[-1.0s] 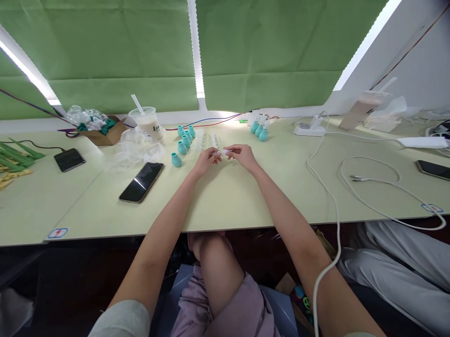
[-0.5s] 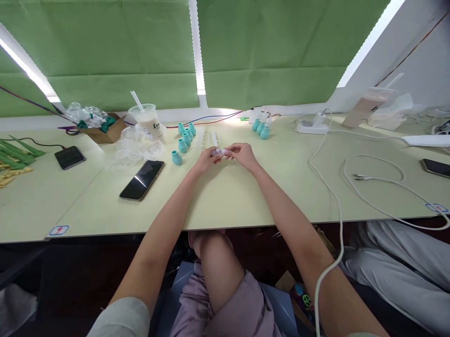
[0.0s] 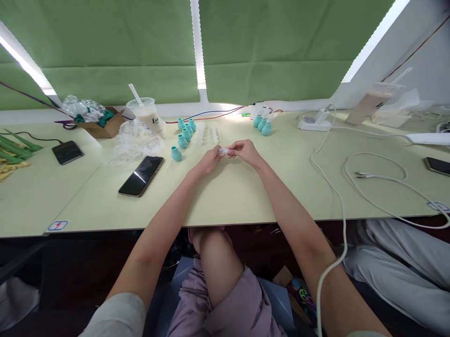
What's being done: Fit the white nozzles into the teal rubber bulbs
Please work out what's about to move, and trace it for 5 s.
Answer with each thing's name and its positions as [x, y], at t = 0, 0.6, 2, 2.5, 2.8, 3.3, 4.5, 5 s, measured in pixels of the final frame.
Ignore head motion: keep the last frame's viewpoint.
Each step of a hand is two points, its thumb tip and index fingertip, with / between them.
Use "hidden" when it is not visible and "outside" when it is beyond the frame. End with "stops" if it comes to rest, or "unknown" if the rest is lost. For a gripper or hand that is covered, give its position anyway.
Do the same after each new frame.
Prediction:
teal rubber bulb: [176, 154] [176, 154] [216, 147] [220, 151] [221, 153] [221, 157] [220, 147] [226, 145]
white nozzle: [224, 152] [227, 151] [233, 141] [230, 147] [230, 149] [230, 153] [216, 140] [219, 138]
left hand: [224, 153]/[220, 157] [225, 153]/[221, 156] [221, 153]/[217, 147] [222, 155]/[220, 153] [225, 156]/[223, 154] [225, 159]/[224, 157] [217, 140]/[216, 136] [220, 142]/[215, 133]
right hand: [225, 153]/[227, 151] [225, 153]/[227, 152] [227, 144]/[228, 141] [227, 150]/[227, 147] [228, 153]/[227, 151] [228, 157]/[226, 155] [219, 152]/[219, 137] [221, 150]/[221, 145]

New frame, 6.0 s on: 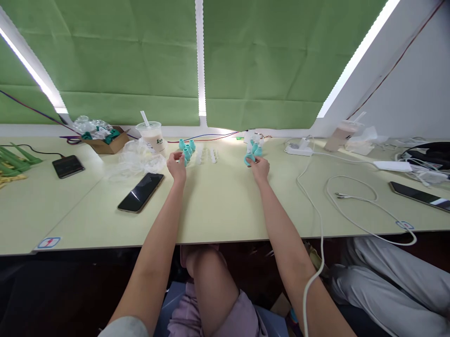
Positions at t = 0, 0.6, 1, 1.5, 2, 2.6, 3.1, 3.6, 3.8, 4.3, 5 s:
teal rubber bulb: [250, 160] [255, 154] [265, 157] [263, 157] stops
white nozzle: [250, 150] [255, 145] [266, 148] stops
white nozzle cap: hidden hidden hidden hidden hidden hidden [212, 157] [208, 161] [208, 161] [203, 166] [221, 174]
left hand: [183, 155]/[182, 154] [182, 156]/[183, 155] [182, 156]/[183, 155] [185, 156]/[186, 155] [186, 158]/[187, 156] [186, 158]/[188, 157] [189, 158]/[190, 156] [209, 164]/[210, 160] [209, 162]/[210, 160] [206, 166]/[205, 166] [218, 177]/[219, 178]
right hand: [246, 158]/[248, 159] [254, 153]/[257, 151] [262, 160]/[264, 158] [260, 159]/[261, 157] [260, 159]/[261, 157] [257, 153]/[264, 145] [214, 159]/[213, 159] [209, 158]/[208, 161] [209, 158]/[207, 160] [220, 159]/[218, 156] [223, 172]/[222, 172]

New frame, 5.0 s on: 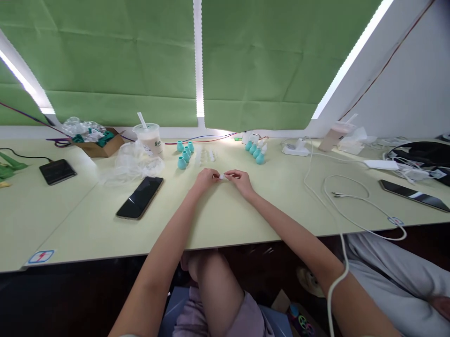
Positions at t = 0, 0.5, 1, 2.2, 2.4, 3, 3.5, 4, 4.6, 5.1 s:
white nozzle cap: [222, 176] [225, 175] [225, 175] [229, 179] [230, 178] [228, 170] [235, 169] [242, 172] stops
left hand: [219, 180]/[220, 181] [225, 178]/[225, 177] [222, 177]/[224, 179] [225, 178]/[225, 180] [225, 178]/[226, 181] [226, 171]/[228, 169] [211, 168]/[208, 159] [201, 171]/[202, 161] [198, 171]/[203, 166] [202, 173]/[212, 165]
right hand: [224, 174]/[224, 174] [227, 172]/[226, 174] [228, 174]/[228, 174] [229, 180]/[232, 177] [230, 180]/[236, 175] [231, 170]/[225, 169] [232, 171]/[233, 169] [243, 175]/[240, 172] [241, 172]/[236, 170] [238, 171]/[233, 171]

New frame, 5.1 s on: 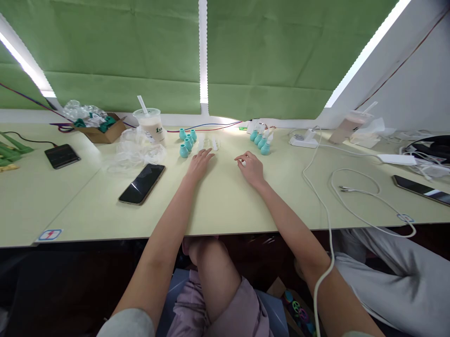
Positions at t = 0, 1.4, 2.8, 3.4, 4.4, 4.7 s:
translucent nozzle tip: hidden [197, 149] [222, 159] stops
left hand: [203, 162]/[214, 154] [197, 142]/[202, 144] [226, 163]/[223, 158] [226, 159]/[224, 157] stops
right hand: [240, 161]/[235, 161] [212, 149]/[209, 151] [226, 158]/[225, 159] [226, 157]/[223, 158] stops

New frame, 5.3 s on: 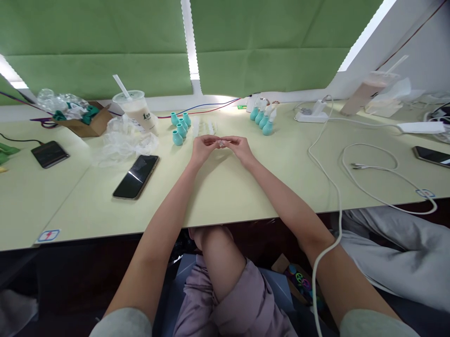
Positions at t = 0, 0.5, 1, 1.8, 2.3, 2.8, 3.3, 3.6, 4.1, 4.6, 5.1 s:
left hand: [224, 142]/[221, 140] [223, 141]/[222, 138] [225, 144]/[221, 136] [226, 144]/[221, 139] [225, 142]/[220, 138] [225, 140]/[222, 137] [225, 138]/[222, 136] [225, 140]/[222, 137] [225, 142]/[223, 134] [222, 141]/[217, 136] [219, 138]/[211, 139]
right hand: [221, 141]/[219, 140] [222, 139]/[221, 140] [222, 140]/[223, 141] [221, 140]/[221, 140] [223, 138]/[221, 138] [223, 139]/[222, 138] [224, 138]/[223, 137] [222, 139]/[223, 138] [225, 137]/[226, 135] [244, 147]/[243, 142] [233, 140]/[232, 136]

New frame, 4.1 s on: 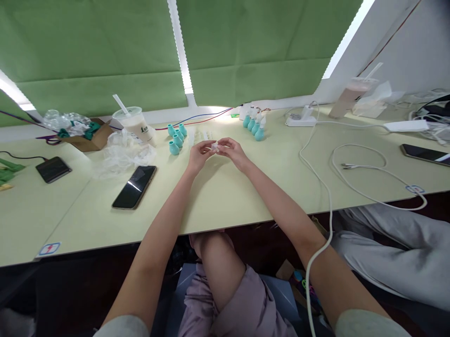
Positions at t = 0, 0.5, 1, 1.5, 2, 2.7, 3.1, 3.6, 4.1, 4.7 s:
white nozzle cap: hidden hidden [228, 146] [225, 147] [223, 152] [222, 156] [222, 156] [222, 156] [225, 152] [223, 156]
translucent nozzle tip: [214, 147] [211, 148] [213, 147] [214, 157] [217, 155] [219, 157] [219, 158] [220, 158] [221, 154] [221, 158]
left hand: [218, 150]/[216, 143] [215, 149]/[211, 145] [212, 147]/[205, 148] [220, 157]/[217, 157] [220, 156]/[217, 159] [221, 160]/[218, 162] [221, 160]/[217, 161] [221, 159]/[218, 161] [221, 153]/[220, 159] [223, 157]/[219, 162]
right hand: [217, 145]/[219, 143] [238, 154]/[236, 149] [226, 148]/[225, 144] [222, 150]/[224, 147] [219, 154]/[222, 151] [221, 159]/[224, 155] [221, 159]/[224, 155] [220, 159]/[225, 156] [221, 153]/[225, 151] [220, 159]/[228, 155]

